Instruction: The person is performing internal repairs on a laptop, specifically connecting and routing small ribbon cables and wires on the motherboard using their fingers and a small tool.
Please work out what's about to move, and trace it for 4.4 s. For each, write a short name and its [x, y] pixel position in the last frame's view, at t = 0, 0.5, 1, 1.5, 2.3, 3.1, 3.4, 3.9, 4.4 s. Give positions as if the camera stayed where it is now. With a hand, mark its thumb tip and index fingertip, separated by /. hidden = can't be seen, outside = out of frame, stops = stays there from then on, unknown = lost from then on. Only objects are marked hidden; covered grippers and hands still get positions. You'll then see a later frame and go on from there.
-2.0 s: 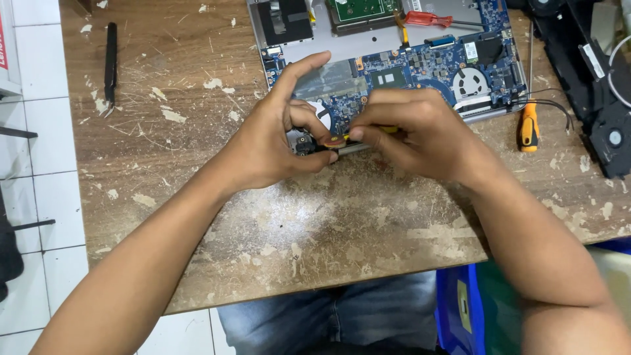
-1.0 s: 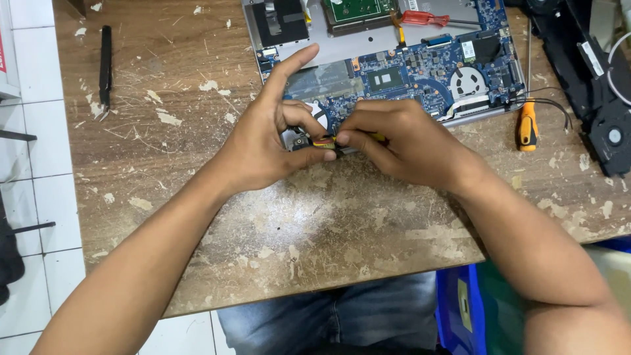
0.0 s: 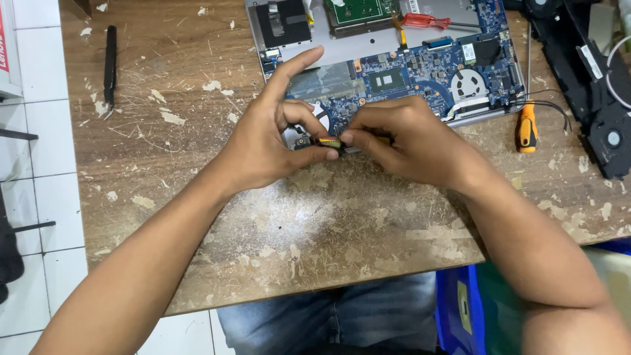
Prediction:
yellow and red toothbrush: [386, 139] [381, 140] [381, 130] [378, 142] [379, 134] [375, 137] [366, 137] [378, 140] [368, 140]
left hand: [337, 159]/[316, 52] [338, 156]/[318, 54] [335, 155]/[318, 54] [331, 156]/[316, 50] [332, 154]/[315, 50] [328, 151]/[324, 65] [329, 151]/[323, 63] [330, 146]/[323, 63] [328, 153]/[325, 66]
right hand: [342, 142]/[346, 147] [337, 138]/[341, 141] [345, 133]/[349, 131] [340, 142]/[351, 140] [340, 134]/[353, 135] [341, 139]/[353, 145] [335, 137]/[347, 139] [347, 142]/[367, 150] [337, 136]/[347, 144]

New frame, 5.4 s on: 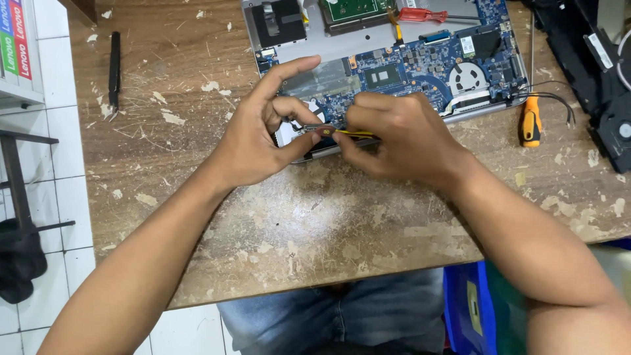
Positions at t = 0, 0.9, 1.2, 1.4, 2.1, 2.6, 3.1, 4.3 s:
yellow and red toothbrush: [369, 134] [360, 139] [350, 140] [348, 139] [355, 132] [354, 139] [369, 133] [349, 138]
left hand: [323, 142]/[314, 61] [322, 149]/[324, 73] [321, 152]/[326, 75] [322, 151]/[325, 75] [321, 146]/[321, 71] [322, 147]/[320, 70] [326, 145]/[319, 67] [321, 148]/[328, 79]
right hand: [338, 133]/[357, 141] [330, 136]/[346, 141] [326, 138]/[340, 142] [326, 136]/[348, 139] [329, 129]/[350, 135] [329, 134]/[349, 138] [339, 130]/[356, 137] [322, 137]/[342, 137]

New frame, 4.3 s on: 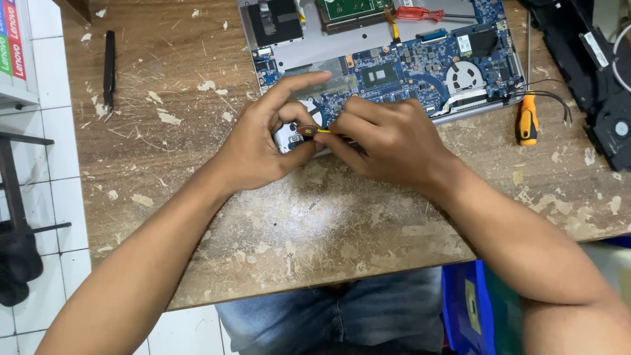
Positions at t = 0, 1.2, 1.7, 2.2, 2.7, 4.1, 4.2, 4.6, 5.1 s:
yellow and red toothbrush: [347, 136] [352, 139] [346, 139] [363, 132] [366, 129] [356, 139] [355, 141] [363, 137] [365, 132]
black laptop display cable: [302, 131] [307, 136] [301, 134] [314, 134] [311, 131] [307, 136] [306, 136] [309, 135] [313, 134]
right hand: [320, 135]/[340, 135] [327, 137]/[348, 140] [322, 135]/[344, 139] [331, 127]/[353, 132] [334, 126]/[338, 125] [331, 138]/[332, 137] [331, 138]/[333, 139] [336, 135]/[338, 135] [340, 131]/[338, 131]

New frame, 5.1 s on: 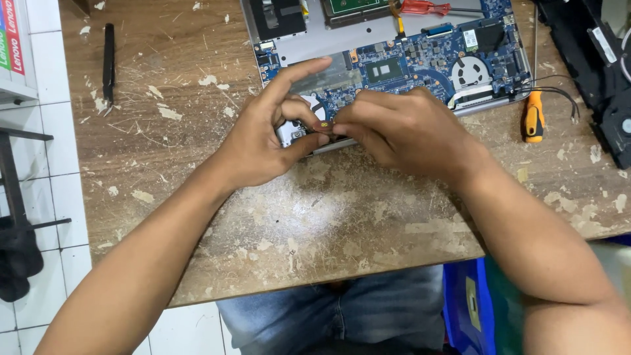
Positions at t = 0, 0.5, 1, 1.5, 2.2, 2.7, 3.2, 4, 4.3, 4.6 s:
yellow and red toothbrush: [369, 129] [362, 137] [368, 129] [365, 132] [362, 133] [370, 128] [384, 129] [364, 133] [387, 115] [365, 134]
right hand: [343, 127]/[341, 127] [339, 133]/[333, 136] [340, 127]/[337, 126] [338, 129]/[335, 130] [339, 131]/[331, 131] [341, 131]/[335, 130] [346, 132]/[341, 130] [338, 131]/[332, 132] [350, 119]/[352, 118] [339, 129]/[335, 131]

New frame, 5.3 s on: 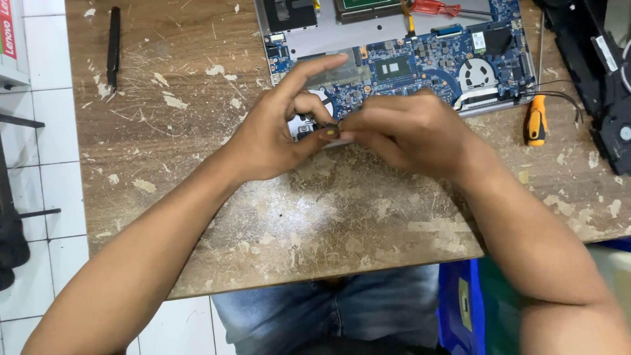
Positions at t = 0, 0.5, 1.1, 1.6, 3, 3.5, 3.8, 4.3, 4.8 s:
yellow and red toothbrush: [379, 132] [414, 113] [403, 107] [407, 96] [375, 175] [382, 181] [389, 166] [375, 175] [372, 173]
black laptop display cable: [319, 127] [316, 110] [294, 119] [289, 118] [296, 119] stops
left hand: [334, 144]/[341, 59] [330, 119]/[326, 47] [331, 124]/[337, 95] [319, 115]/[336, 92] [314, 120]/[338, 104] [318, 119]/[337, 105] [316, 119]/[339, 101] [316, 117]/[338, 105] [316, 117]/[337, 107]
right hand: [351, 129]/[349, 131] [370, 117]/[372, 116] [354, 118]/[359, 115] [353, 102]/[363, 98] [346, 136]/[362, 144] [349, 142]/[364, 152] [355, 118]/[364, 129] [348, 135]/[364, 146] [346, 132]/[362, 143]

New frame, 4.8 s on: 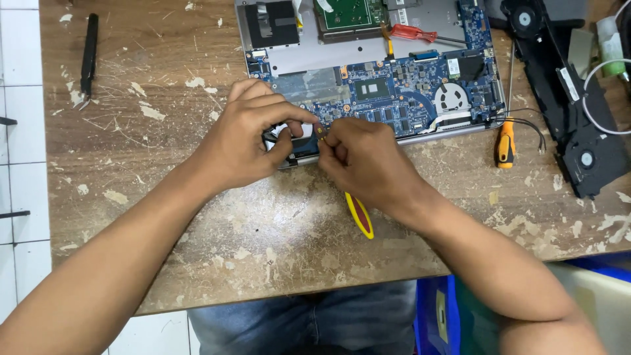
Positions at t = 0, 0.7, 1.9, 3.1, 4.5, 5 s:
yellow and red toothbrush: [347, 190] [348, 192] [356, 196] [378, 116] [377, 99] [376, 99]
left hand: [293, 133]/[314, 124] [295, 134]/[314, 124] [297, 134]/[313, 125] [295, 134]/[312, 131] [317, 168]/[306, 140] [316, 179]/[302, 150]
right hand: [323, 148]/[338, 160] [322, 151]/[340, 162] [326, 153]/[342, 166] [339, 122]/[337, 119] [330, 125]/[337, 120] [328, 124]/[337, 118]

